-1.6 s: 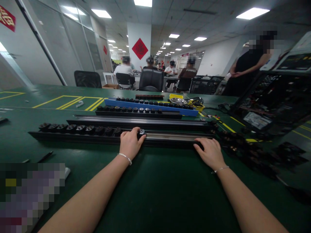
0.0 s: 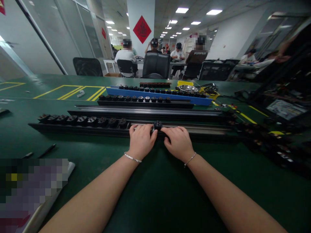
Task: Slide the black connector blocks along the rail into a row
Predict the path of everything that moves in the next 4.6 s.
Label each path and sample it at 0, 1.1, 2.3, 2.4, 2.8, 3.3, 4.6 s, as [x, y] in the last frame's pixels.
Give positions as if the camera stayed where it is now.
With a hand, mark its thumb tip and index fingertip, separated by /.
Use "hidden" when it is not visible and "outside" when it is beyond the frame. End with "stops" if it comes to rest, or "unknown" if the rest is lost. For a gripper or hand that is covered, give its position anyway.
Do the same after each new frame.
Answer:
black connector block: [158, 126] [163, 126] [168, 127] [169, 127] [172, 127] stops
left hand: [156, 131]/[154, 127] [158, 133]/[159, 128] [159, 132]/[158, 132] stops
right hand: [166, 137]/[160, 130] [169, 137]/[165, 132] [171, 135]/[170, 133] [171, 134]/[172, 133] [170, 130]/[175, 124] [172, 129]/[174, 125] [173, 131]/[175, 125]

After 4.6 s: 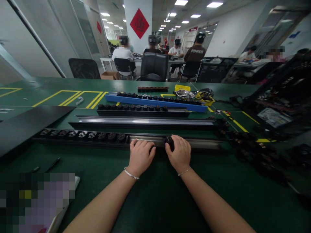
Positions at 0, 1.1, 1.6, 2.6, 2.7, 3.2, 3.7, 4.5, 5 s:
black connector block: [169, 140] [170, 142] [172, 142] [176, 142] [178, 142] [181, 142] [181, 142] [188, 143] [192, 143]
right hand: [168, 144]/[170, 137] [168, 143]/[171, 138] [170, 143]/[173, 138] [174, 142]/[177, 138] [175, 142]/[178, 138] [178, 142]/[181, 138] [179, 143]/[182, 138] [185, 143]/[187, 138] [189, 143]/[191, 139]

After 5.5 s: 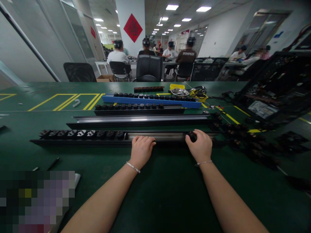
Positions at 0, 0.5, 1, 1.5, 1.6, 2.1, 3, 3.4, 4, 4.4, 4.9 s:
black connector block: [192, 137] [196, 136] [200, 135] [202, 136] [203, 136] [208, 136] [217, 137] [218, 136] [225, 137] [230, 138] [233, 138]
right hand: [188, 136]/[192, 134] [192, 136]/[196, 137] [196, 136]/[199, 137] [197, 136]/[202, 137] [198, 136]/[202, 137] [203, 136]/[207, 135] [211, 136]/[214, 135] [214, 136]/[217, 134] [218, 136]/[221, 135] [223, 136]/[228, 135] [224, 136]/[229, 136]

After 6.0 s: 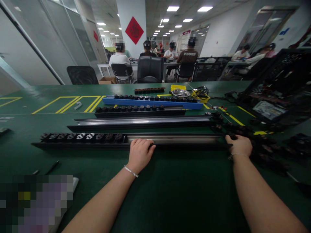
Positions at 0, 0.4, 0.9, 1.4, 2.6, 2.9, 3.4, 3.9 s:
black connector block: [118, 137] [118, 137] [119, 138] [119, 138] [127, 137] [130, 137] [133, 137] [136, 136]
left hand: [154, 146]/[154, 144] [141, 138]/[142, 134] [123, 141]/[117, 133] [121, 138]/[118, 135] [130, 141]/[124, 135] [131, 141]/[128, 136] [132, 142]/[130, 137] [133, 142]/[133, 137]
right hand: [226, 136]/[231, 136] [242, 137]/[242, 133] [202, 142]/[201, 136] [195, 145]/[196, 142] [194, 144]/[196, 141] [194, 144]/[196, 141] [194, 145]/[196, 141] [194, 144]/[195, 138]

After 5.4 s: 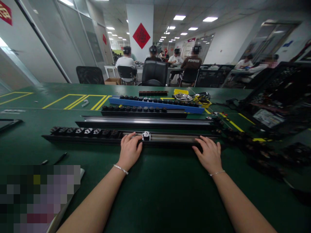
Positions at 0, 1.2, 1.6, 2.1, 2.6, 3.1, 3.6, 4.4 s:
black connector block: [146, 135] [149, 136] [151, 135] [152, 136] [155, 136] [157, 136] [159, 136] [165, 137]
right hand: [195, 146]/[196, 140] [158, 146]/[153, 139] [160, 147]/[154, 140] [161, 146]/[155, 140] [164, 147]/[158, 140] [166, 147]/[160, 140] [169, 147]/[163, 140] [174, 147]/[168, 141]

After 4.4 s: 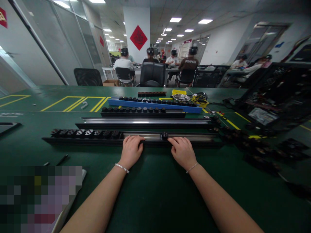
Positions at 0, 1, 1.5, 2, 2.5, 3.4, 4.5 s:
black connector block: [164, 136] [170, 136] [173, 136] [174, 136] [176, 136] [181, 136] [187, 137]
right hand: [174, 146]/[168, 140] [179, 146]/[174, 140] [181, 147]/[176, 140] [182, 147]/[177, 140] [184, 146]/[179, 140] [177, 136]/[180, 134] [184, 137]/[186, 136]

